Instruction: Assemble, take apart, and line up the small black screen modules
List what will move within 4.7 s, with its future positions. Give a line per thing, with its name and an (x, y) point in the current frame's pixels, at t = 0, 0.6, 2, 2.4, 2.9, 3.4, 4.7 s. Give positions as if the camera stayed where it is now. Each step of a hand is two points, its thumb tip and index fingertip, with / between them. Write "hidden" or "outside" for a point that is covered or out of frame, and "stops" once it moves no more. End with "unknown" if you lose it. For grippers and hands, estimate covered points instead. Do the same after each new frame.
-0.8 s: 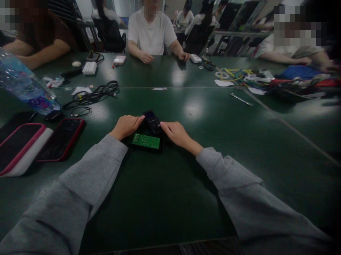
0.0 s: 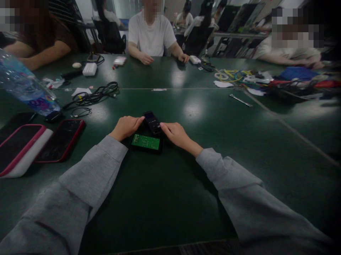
black module casing with screen window: (152, 123) (153, 123) (152, 123) (152, 122) (153, 121) (155, 119) (168, 111)
right hand: (159, 124)/(159, 132) (159, 124)/(160, 133) (157, 131)/(151, 120) (155, 134)/(149, 124) (155, 133)/(150, 121) (155, 130)/(152, 118) (167, 122)/(163, 112)

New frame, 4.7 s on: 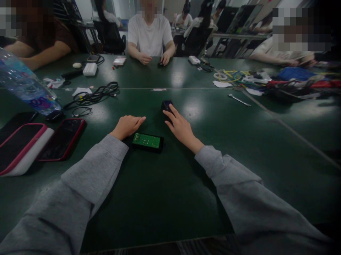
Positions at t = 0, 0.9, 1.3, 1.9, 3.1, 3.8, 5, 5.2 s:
black module casing with screen window: (168, 110) (174, 109) (175, 107) (191, 101) (186, 108) stops
black screen module with green circuit board back: (148, 142) (148, 142) (148, 142) (148, 142) (148, 142) (147, 142) (153, 128) (153, 127)
right hand: (167, 122)/(163, 111) (172, 119)/(168, 110) (175, 118)/(170, 108) (188, 112)/(186, 101) (185, 112)/(183, 105) (163, 141)/(156, 139) (156, 139)/(148, 127) (156, 138)/(153, 125)

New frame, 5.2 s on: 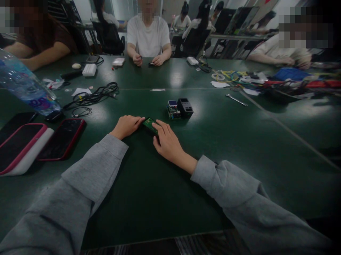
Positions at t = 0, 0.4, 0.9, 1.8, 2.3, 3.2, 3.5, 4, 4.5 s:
black screen module with green circuit board back: (152, 127) (155, 114) (151, 116) (152, 116) (153, 115) (152, 117) (151, 117) (156, 114) (157, 113)
right hand: (156, 137)/(152, 125) (155, 121)/(155, 112) (151, 125)/(151, 112) (153, 121)/(153, 113) (154, 119)/(154, 112) (156, 117)/(158, 111) (154, 123)/(153, 114) (158, 116)/(160, 109) (161, 114)/(162, 110)

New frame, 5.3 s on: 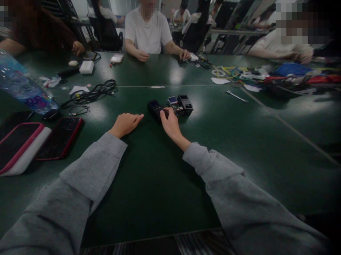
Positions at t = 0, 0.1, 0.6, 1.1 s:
right hand: (161, 111)/(162, 109) (160, 111)/(161, 108) (155, 118)/(157, 104) (150, 120)/(152, 105)

